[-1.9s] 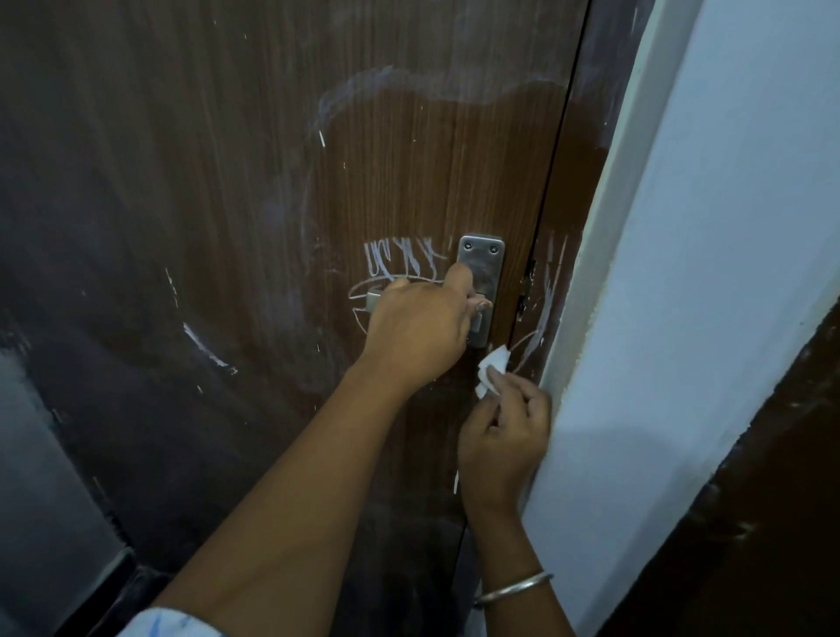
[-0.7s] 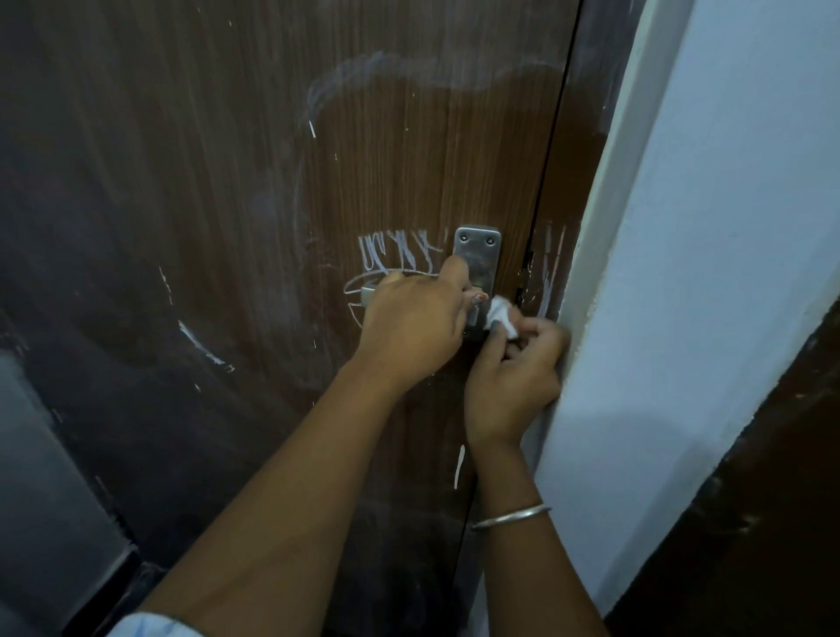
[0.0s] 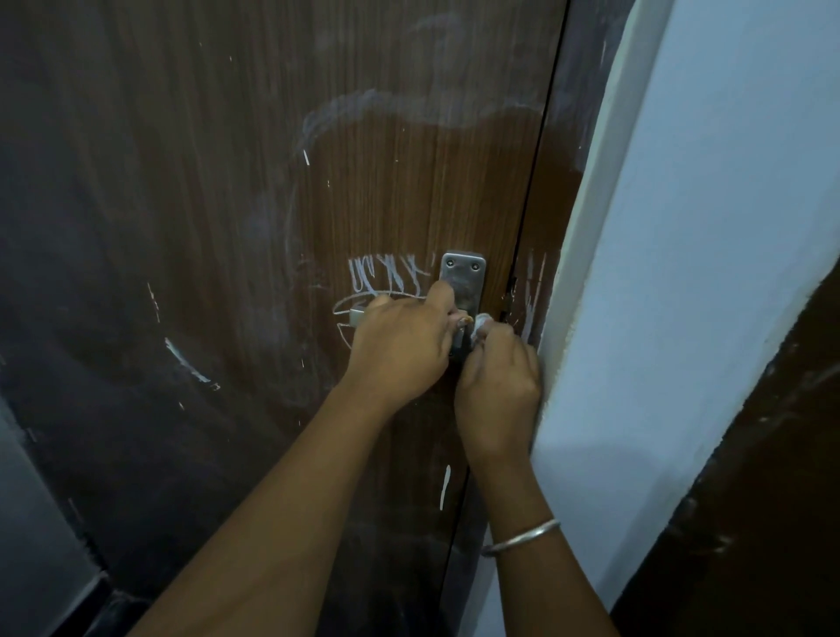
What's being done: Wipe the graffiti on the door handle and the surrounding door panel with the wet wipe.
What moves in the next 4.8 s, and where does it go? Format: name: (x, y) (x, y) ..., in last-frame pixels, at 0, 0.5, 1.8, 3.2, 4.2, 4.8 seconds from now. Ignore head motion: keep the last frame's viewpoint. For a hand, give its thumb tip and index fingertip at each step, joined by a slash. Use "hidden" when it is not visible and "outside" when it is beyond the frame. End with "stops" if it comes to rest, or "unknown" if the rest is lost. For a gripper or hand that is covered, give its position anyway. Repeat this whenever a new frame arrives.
white wet wipe: (482, 326) (518, 246) (505, 394) (513, 351) (512, 335) (517, 356)
right hand: (481, 340)/(481, 331) (501, 275)/(517, 241) (440, 413)/(505, 386) (438, 369)/(517, 348) (454, 380)/(512, 334) (458, 393)/(516, 358)

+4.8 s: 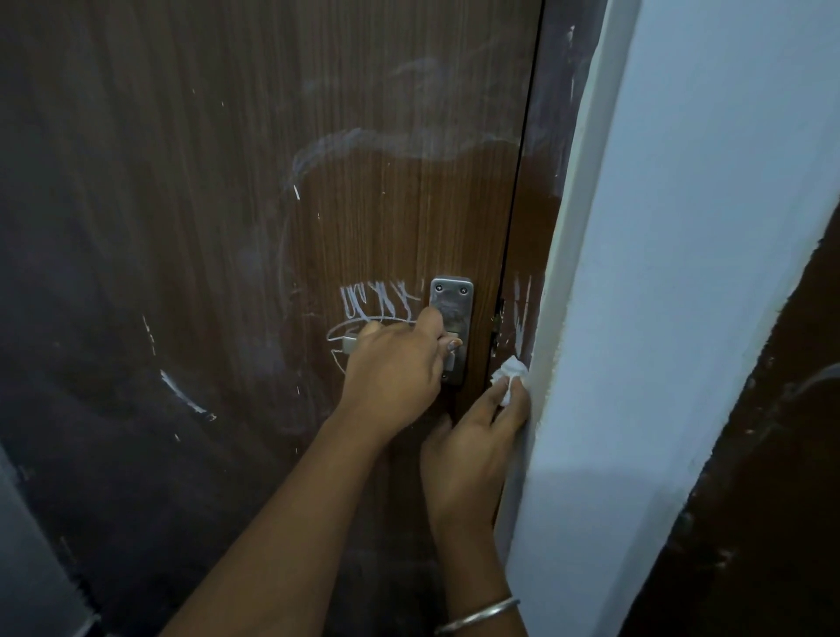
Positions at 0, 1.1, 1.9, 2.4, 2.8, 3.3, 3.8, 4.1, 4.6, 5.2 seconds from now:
white wet wipe: (509, 376) (515, 325) (516, 315) (514, 294) (511, 298) (441, 293) (426, 299) (405, 281) (417, 282) (420, 281)
left hand: (448, 333)/(439, 339) (449, 331)/(440, 338) (449, 333)/(439, 340) (448, 331)/(436, 339) (448, 330)/(436, 338) (442, 337)/(430, 321) (425, 324)/(425, 305) (403, 291)/(406, 287) (413, 284)/(418, 279) (418, 292)/(422, 293)
right hand: (453, 415)/(508, 377) (457, 385)/(509, 337) (466, 372)/(509, 321) (471, 377)/(503, 316) (473, 366)/(499, 313) (429, 340)/(431, 300) (426, 336)/(407, 301) (402, 369)/(410, 345) (412, 379)/(417, 347) (410, 385)/(422, 349)

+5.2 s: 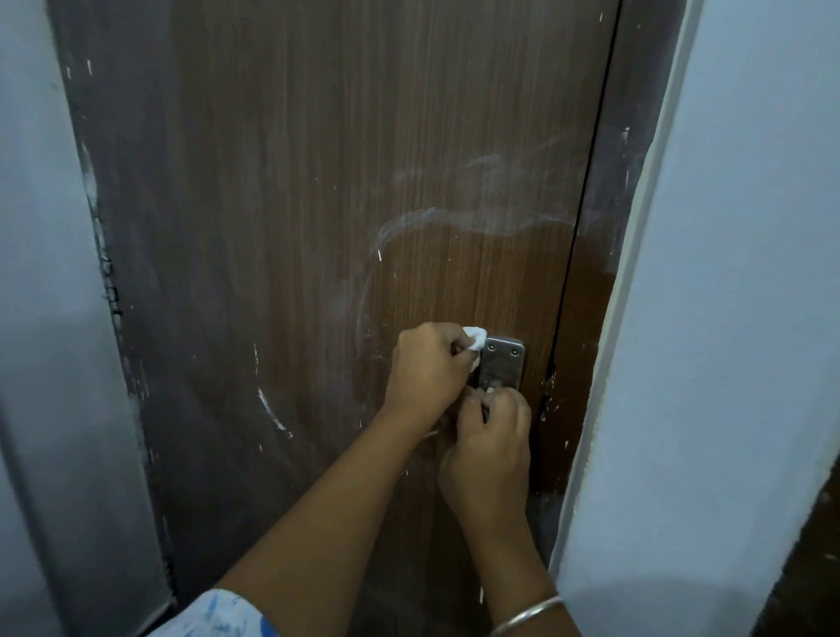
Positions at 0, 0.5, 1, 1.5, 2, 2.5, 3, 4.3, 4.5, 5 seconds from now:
white wet wipe: (474, 339) (473, 339) (475, 337) (445, 326) (401, 322) (363, 324) (391, 334) (473, 347) stops
left hand: (471, 349)/(474, 351) (471, 349)/(474, 346) (471, 348)/(477, 341) (446, 333)/(446, 329) (400, 332)/(402, 326) (366, 331)/(365, 324) (400, 341)/(399, 337) (475, 358)/(480, 351) (471, 359)/(478, 355) (474, 361)/(475, 361)
right hand: (455, 435)/(470, 402) (456, 430)/(467, 399) (454, 440)/(469, 404) (451, 443)/(467, 402) (449, 445)/(469, 402) (447, 442)/(469, 399) (448, 442)/(469, 400) (446, 463)/(469, 409) stops

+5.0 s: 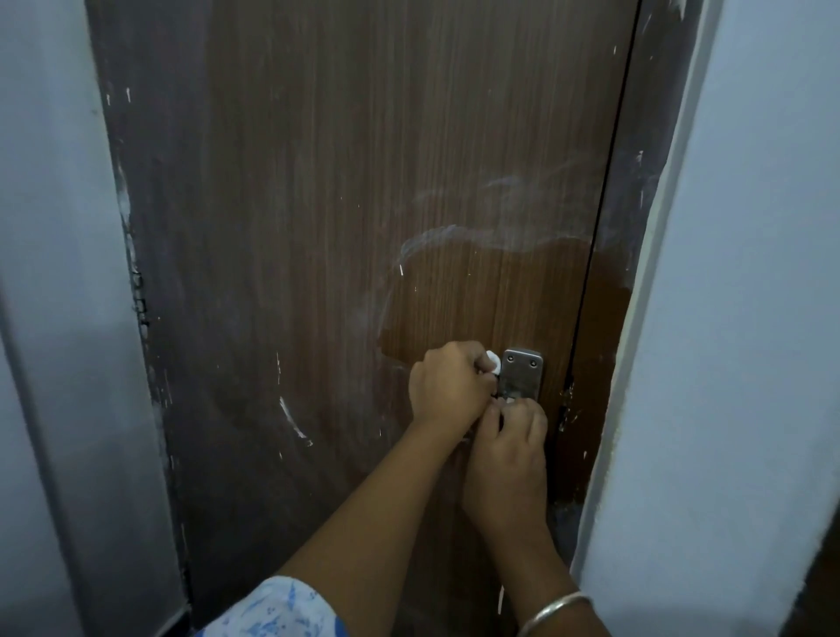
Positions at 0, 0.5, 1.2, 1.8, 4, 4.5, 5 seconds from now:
white wet wipe: (492, 363) (477, 364) (447, 364) (409, 358) hidden hidden (417, 378)
left hand: (494, 372)/(496, 372) (479, 367)/(480, 372) (454, 365)/(450, 371) (420, 360)/(412, 368) unknown

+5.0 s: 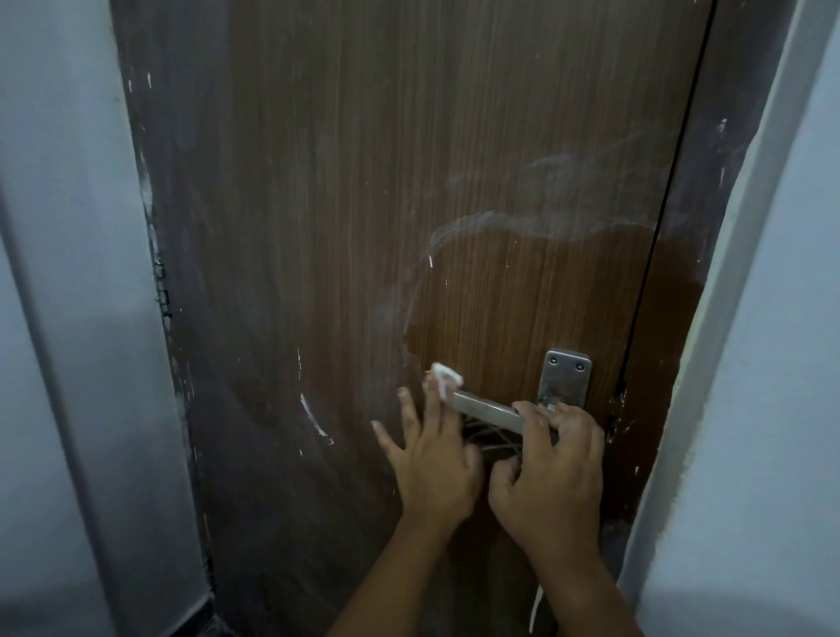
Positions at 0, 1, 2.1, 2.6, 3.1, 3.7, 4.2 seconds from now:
white wet wipe: (446, 378) (459, 392) (502, 416) (451, 408) (425, 401) (475, 430) (503, 439)
left hand: (463, 432)/(440, 368) (494, 463)/(475, 397) (511, 491)/(499, 423) (472, 483)/(461, 403) (460, 481)/(429, 393) (519, 519)/(488, 419) (539, 536)/(517, 442)
right hand: (511, 461)/(528, 405) (567, 418)/(558, 391) (560, 416)/(553, 404) (553, 414)/(551, 404) (555, 415)/(553, 404) (555, 420)/(550, 404) (553, 423)/(550, 407)

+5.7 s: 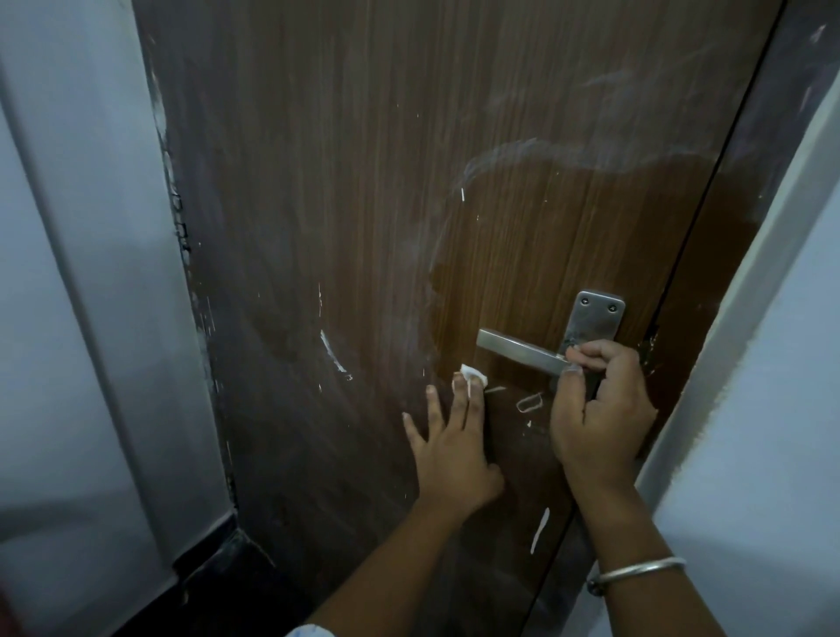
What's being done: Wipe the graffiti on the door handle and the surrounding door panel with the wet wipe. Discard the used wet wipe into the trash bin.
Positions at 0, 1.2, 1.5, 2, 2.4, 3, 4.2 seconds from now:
white wet wipe: (471, 378) (498, 401) (508, 422) (544, 404) (554, 414) (594, 424) (627, 404)
left hand: (496, 461)/(473, 374) (532, 496)/(512, 396) (525, 521)/(522, 420) (552, 505)/(559, 405) (571, 510)/(573, 416) (599, 499)/(607, 437) (581, 419)/(573, 339)
right hand: (575, 365)/(578, 348) (623, 358)/(595, 349) (615, 357)/(595, 350) (609, 354)/(593, 348) (576, 454)/(585, 426) (592, 447)/(611, 417) (632, 406)/(623, 396)

